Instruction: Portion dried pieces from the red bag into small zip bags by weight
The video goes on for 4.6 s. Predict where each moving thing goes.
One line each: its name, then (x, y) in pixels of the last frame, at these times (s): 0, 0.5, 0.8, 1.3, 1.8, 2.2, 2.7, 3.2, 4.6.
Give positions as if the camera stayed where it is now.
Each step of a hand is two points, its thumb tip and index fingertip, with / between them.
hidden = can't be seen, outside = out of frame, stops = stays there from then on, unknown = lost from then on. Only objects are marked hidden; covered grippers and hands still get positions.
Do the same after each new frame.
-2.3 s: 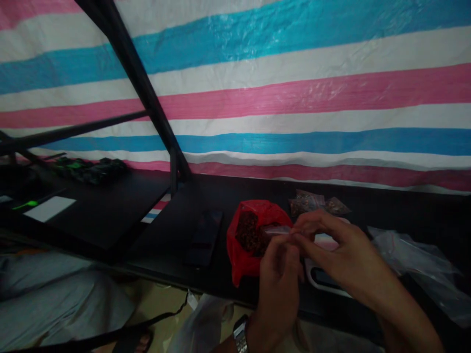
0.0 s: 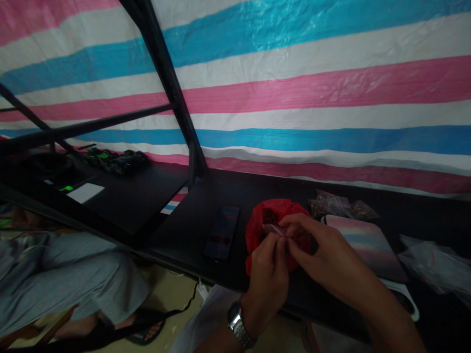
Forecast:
small zip bag of dried pieces: (278, 233) (284, 237) (280, 236) (288, 235) (283, 242) (284, 241) (286, 237) (283, 239) (298, 244)
left hand: (282, 236)/(293, 251) (284, 243)/(289, 258) (274, 230)/(276, 253) (276, 232)/(275, 231) (283, 243)/(280, 239) (285, 247)/(282, 247) (286, 246)/(277, 238) (287, 248)/(276, 235) (290, 227)/(289, 234)
right hand: (287, 239)/(274, 228) (298, 234)/(293, 230) (294, 239)/(290, 226) (286, 226)/(289, 224) (283, 226)/(284, 230) (281, 228)/(279, 233) (282, 224)/(281, 226) (283, 222)/(288, 220) (308, 232)/(303, 233)

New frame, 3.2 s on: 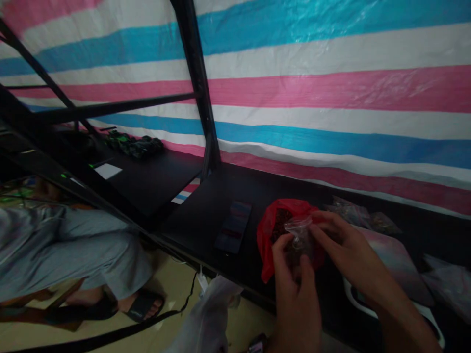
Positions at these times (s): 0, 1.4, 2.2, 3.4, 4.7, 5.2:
small zip bag of dried pieces: (300, 240) (319, 247) (321, 247) (341, 257) (369, 254) (362, 252)
left hand: (303, 250)/(291, 236) (313, 229)/(308, 236) (317, 227)/(315, 234) (315, 239)/(323, 236) unknown
right hand: (303, 223)/(306, 222) (330, 236)/(322, 238) (321, 229)/(319, 235) (341, 232)/(337, 236) (385, 237)/(379, 234) (375, 236)/(373, 230)

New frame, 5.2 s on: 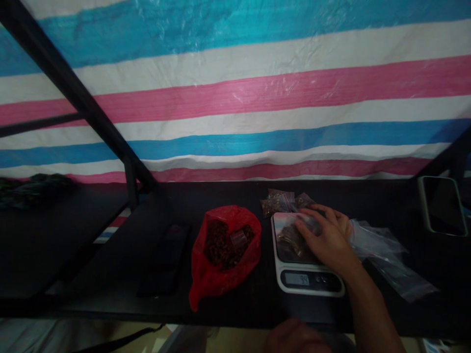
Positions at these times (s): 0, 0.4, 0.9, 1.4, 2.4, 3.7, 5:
small zip bag of dried pieces: (293, 237) (295, 240) (248, 243) (231, 244) (228, 253) (199, 281) (307, 237)
left hand: outside/(340, 323) (318, 339)/(321, 335) (250, 247)/(257, 252) (236, 246)/(247, 248) (226, 258)/(228, 273) (212, 260)/(207, 271) (280, 231)/(280, 211)
right hand: (297, 219)/(298, 214) (300, 219)/(300, 224) (256, 247)/(251, 247) (243, 248)/(233, 235) (238, 237)/(234, 235) (232, 244)/(233, 242) (360, 210)/(354, 211)

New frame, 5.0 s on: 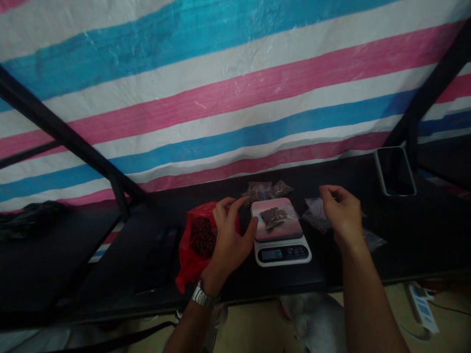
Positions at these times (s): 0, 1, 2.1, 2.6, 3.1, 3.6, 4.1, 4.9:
small zip bag of dried pieces: (273, 218) (276, 213) (159, 241) (158, 242) (191, 238) (200, 232) (163, 235) (180, 231)
small clear plastic cup: hidden (218, 232) (214, 236) (208, 242) (213, 216) (205, 219) (210, 230) (212, 233)
left hand: (251, 217)/(249, 200) (286, 217)/(278, 208) (175, 230)/(173, 230) (174, 229)/(173, 232) (205, 235)/(201, 221) (212, 230)/(210, 221) (187, 221)/(182, 223) (200, 232)/(187, 216)
right hand: (320, 187)/(318, 189) (313, 186)/(312, 189) (211, 235)/(214, 235) (203, 244)/(206, 244) (210, 216)/(223, 213) (206, 225)/(207, 212) (212, 228)/(214, 223) (213, 234)/(213, 229)

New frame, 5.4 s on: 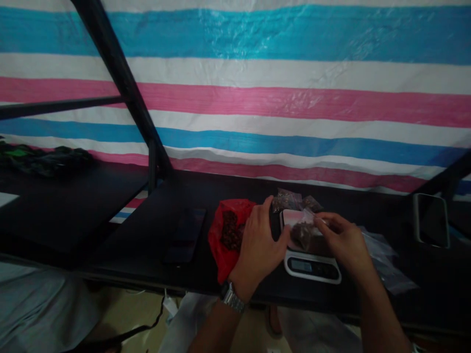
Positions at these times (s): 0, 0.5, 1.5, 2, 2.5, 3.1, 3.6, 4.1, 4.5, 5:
small zip bag of dried pieces: (302, 231) (306, 227) (307, 228) (281, 223) (273, 222) (272, 224) (273, 202) (274, 196) stops
small clear zip bag: hidden hidden hidden hidden hidden hidden hidden (346, 234) (352, 239) (267, 243)
left hand: (284, 225)/(273, 196) (262, 212)/(269, 206) (252, 221)/(258, 214) (273, 217)/(277, 224) (268, 215)/(270, 224) (267, 218)/(271, 221) (250, 216)/(254, 203) (229, 214)/(236, 208) (245, 221)/(253, 217) (285, 255)/(267, 218)
right hand: (313, 216)/(313, 217) (344, 211)/(337, 216) (316, 215)/(314, 220) (286, 218)/(287, 213) (277, 212)/(286, 208) (274, 215)/(280, 209) (278, 189)/(280, 185) (338, 211)/(337, 214) (363, 233)/(359, 228) (270, 238)/(268, 231)

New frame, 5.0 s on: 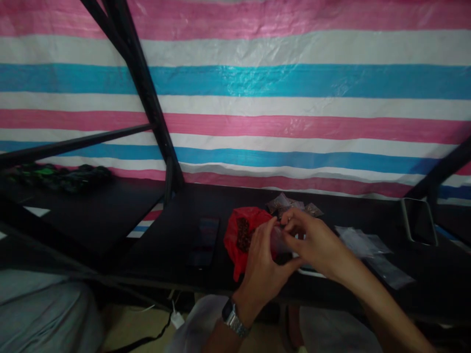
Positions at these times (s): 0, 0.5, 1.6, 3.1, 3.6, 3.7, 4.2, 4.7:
small clear plastic cup: hidden hidden (251, 235) (255, 221) (247, 223) (242, 220) (243, 233) (257, 228)
small clear zip bag: (280, 240) (259, 242) (221, 241) (233, 232) (235, 259) (234, 259) (221, 243) (239, 239)
left hand: (294, 253)/(277, 221) (267, 246)/(258, 225) (222, 227)/(226, 232) (238, 224)/(239, 222) (246, 249)/(243, 252) (247, 249)/(244, 252) (228, 233)/(228, 239) (248, 233)/(245, 236)
right hand: (282, 237)/(279, 231) (261, 229)/(259, 232) (248, 236)/(247, 239) (257, 226)/(254, 222) (248, 227)/(244, 226) (245, 223)/(241, 221) (244, 234)/(241, 235) (258, 224)/(257, 227)

